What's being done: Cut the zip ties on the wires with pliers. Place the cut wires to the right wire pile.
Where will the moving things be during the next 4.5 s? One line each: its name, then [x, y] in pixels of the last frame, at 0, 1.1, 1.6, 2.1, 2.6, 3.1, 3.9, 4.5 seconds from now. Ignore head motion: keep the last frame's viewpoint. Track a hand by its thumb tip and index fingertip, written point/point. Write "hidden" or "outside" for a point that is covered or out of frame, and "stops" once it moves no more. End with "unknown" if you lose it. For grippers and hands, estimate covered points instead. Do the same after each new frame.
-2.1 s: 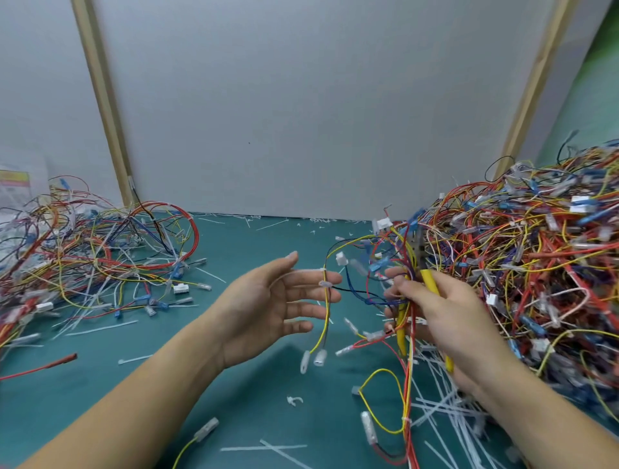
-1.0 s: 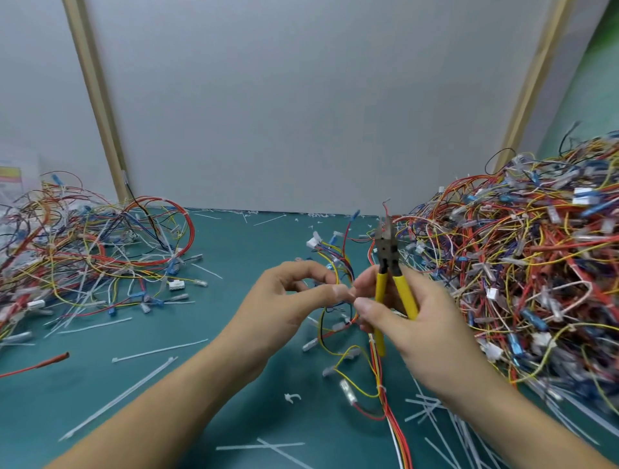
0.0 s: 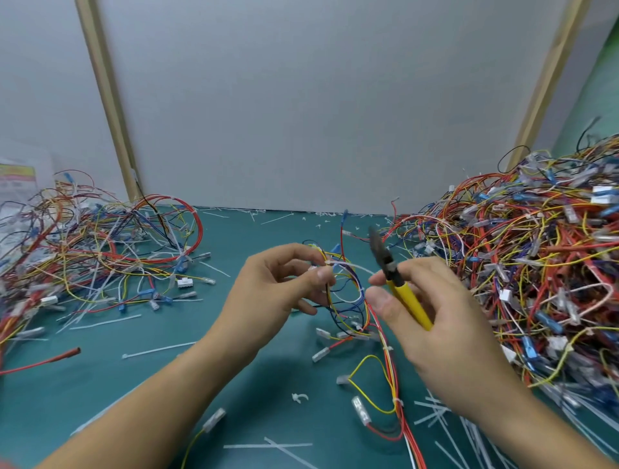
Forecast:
yellow-handled cutting pliers: [398, 283] [384, 299] [384, 301] [385, 300] [389, 300] [399, 285] [410, 295] [355, 321]
multicolored wire harness: [371, 317] [364, 320] [365, 321] [366, 320] [366, 320] [367, 316] [358, 331] [324, 317]
left hand: [330, 272]/[328, 271] [349, 287]/[338, 253] [349, 286]/[339, 248] [349, 289]/[340, 249] [351, 293]/[342, 254] [329, 279]/[336, 253] [370, 362]/[384, 350] [306, 296]/[306, 285]
right hand: [370, 284]/[369, 284] [363, 313]/[390, 324] [362, 313]/[389, 319] [363, 311]/[389, 318] [363, 311]/[406, 328] [371, 296]/[386, 308] [405, 269]/[378, 282] [327, 313]/[365, 321]

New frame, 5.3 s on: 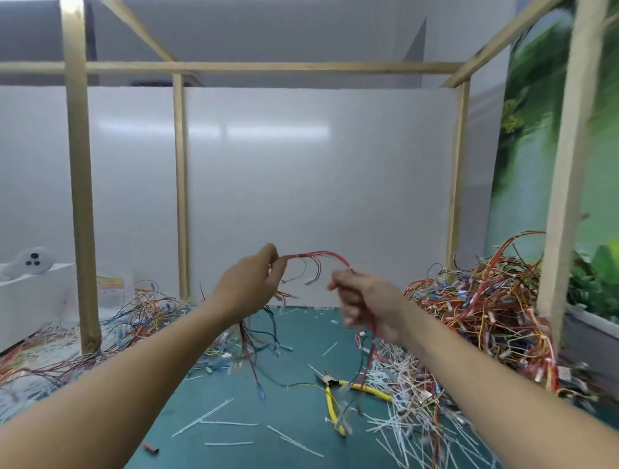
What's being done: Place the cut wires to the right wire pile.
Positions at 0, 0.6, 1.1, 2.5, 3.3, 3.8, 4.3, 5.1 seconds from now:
multicolored wire harness: [309, 256] [370, 227] [350, 219] [355, 237] [382, 233] hidden hidden hidden
left hand: [287, 258]/[274, 266] [304, 292]/[301, 290] [316, 261]/[313, 284] [386, 293]/[369, 264] [347, 278]/[345, 267] [315, 328]/[330, 341] [229, 353]/[229, 362] [171, 351]/[172, 334]
right hand: [335, 266]/[328, 285] [384, 179]/[377, 196] [411, 172]/[399, 193] [389, 208]/[357, 222] [402, 242]/[396, 243] [406, 262]/[432, 244] [241, 351]/[243, 357] [235, 317]/[244, 309]

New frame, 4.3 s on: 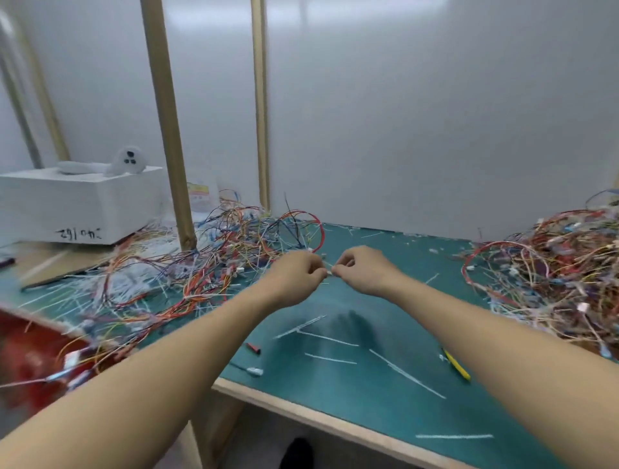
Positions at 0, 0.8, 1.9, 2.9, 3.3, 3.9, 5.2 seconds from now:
multicolored wire harness with red loop: [295, 235] [300, 232] [379, 143] [398, 236] [394, 225] [375, 228] [456, 201]
left hand: [323, 269]/[323, 279] [260, 259]/[260, 243] [302, 164]/[294, 152] [397, 266]/[392, 245] [400, 250]/[406, 255] [411, 235]/[419, 224] [398, 244]/[404, 214]
right hand: [335, 269]/[336, 275] [321, 233]/[329, 226] [409, 95]/[406, 108] [419, 236]/[409, 238] [442, 248]/[438, 238] [421, 259]/[415, 269] [502, 136]/[489, 150]

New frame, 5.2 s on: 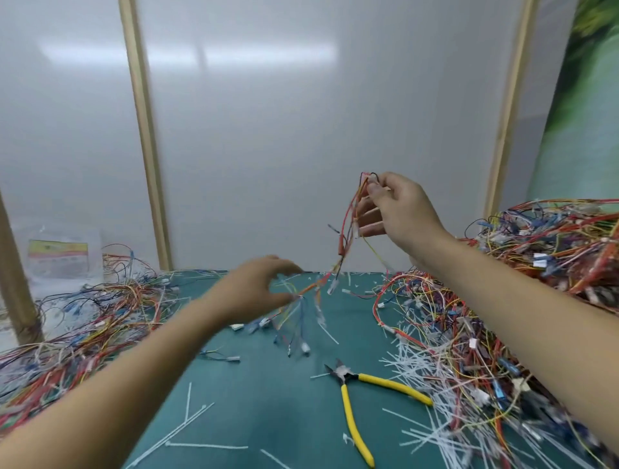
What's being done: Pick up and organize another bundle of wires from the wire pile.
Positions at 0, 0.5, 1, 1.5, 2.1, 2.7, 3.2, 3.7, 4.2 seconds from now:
multicolored wire harness with red loop: [339, 251] [357, 201] [317, 288] [304, 303] [301, 302] [316, 312] [316, 319] [318, 330] [308, 331]
left hand: [295, 300]/[300, 264] [336, 240]/[337, 244] [310, 306]/[319, 311] [306, 300]/[320, 295] [324, 315]/[323, 305] [341, 343]/[346, 338] [341, 360]/[328, 365] [315, 310]/[328, 324] [288, 315]/[298, 322]
right hand: [373, 182]/[364, 196] [396, 151]/[383, 165] [339, 292]/[334, 294] [379, 297]/[372, 292] [349, 310]/[340, 298] [347, 344]/[361, 354] [349, 351]/[374, 368] [354, 350]/[376, 365] [346, 364]/[375, 374]

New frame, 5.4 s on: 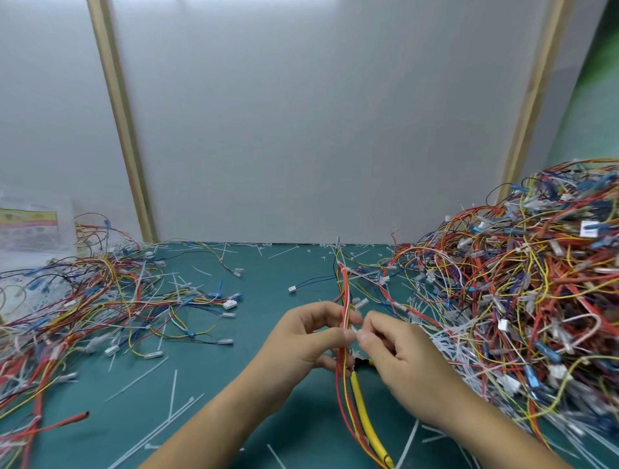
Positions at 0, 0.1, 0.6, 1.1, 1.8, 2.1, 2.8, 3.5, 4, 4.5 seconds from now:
multicolored wire harness with red loop: [345, 324] [347, 324] [350, 326] [332, 337] [343, 327] [336, 336] [335, 340] [341, 344] [351, 351] [357, 353]
left hand: [355, 336]/[362, 325] [356, 341]/[362, 332] [359, 339]/[366, 333] [330, 305]/[346, 317] [348, 312]/[359, 317] [354, 321]/[355, 332] [345, 332]/[341, 347] [340, 300]/[342, 306] [363, 320]/[368, 321] [363, 319]/[362, 321]
right hand: [357, 329]/[373, 354] [359, 331]/[381, 359] [367, 330]/[392, 354] [350, 376]/[377, 392] [370, 311]/[366, 322] [360, 327]/[363, 341] [360, 329]/[367, 347] [368, 314]/[368, 319] [354, 336]/[358, 339] [355, 344]/[339, 344]

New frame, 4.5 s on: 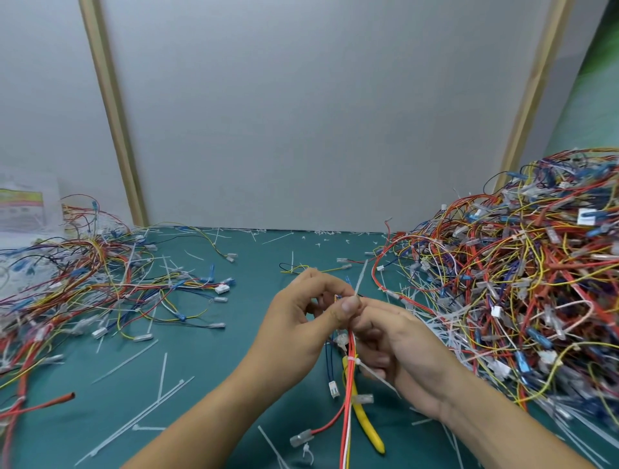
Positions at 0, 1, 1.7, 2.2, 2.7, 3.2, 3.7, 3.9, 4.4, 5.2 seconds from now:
multicolored wire harness with red loop: [349, 337] [361, 305] [355, 284] [360, 288] [363, 292] [360, 298] [340, 313] [337, 311] [332, 317] [333, 332]
left hand: [357, 302]/[355, 305] [316, 280]/[323, 305] [318, 278]/[321, 249] [332, 298]/[333, 241] [346, 310]/[350, 251] [329, 309]/[346, 259] [326, 282]/[331, 263] [322, 277]/[315, 258] [342, 291]/[334, 275] [346, 309]/[342, 295]
right hand: [348, 328]/[332, 327] [359, 326]/[371, 311] [361, 299]/[347, 289] [348, 310]/[347, 311] [348, 313]/[348, 315] [346, 324]/[349, 335] [334, 354]/[335, 359] [328, 336]/[325, 348] [364, 292]/[357, 290] [347, 313]/[352, 316]

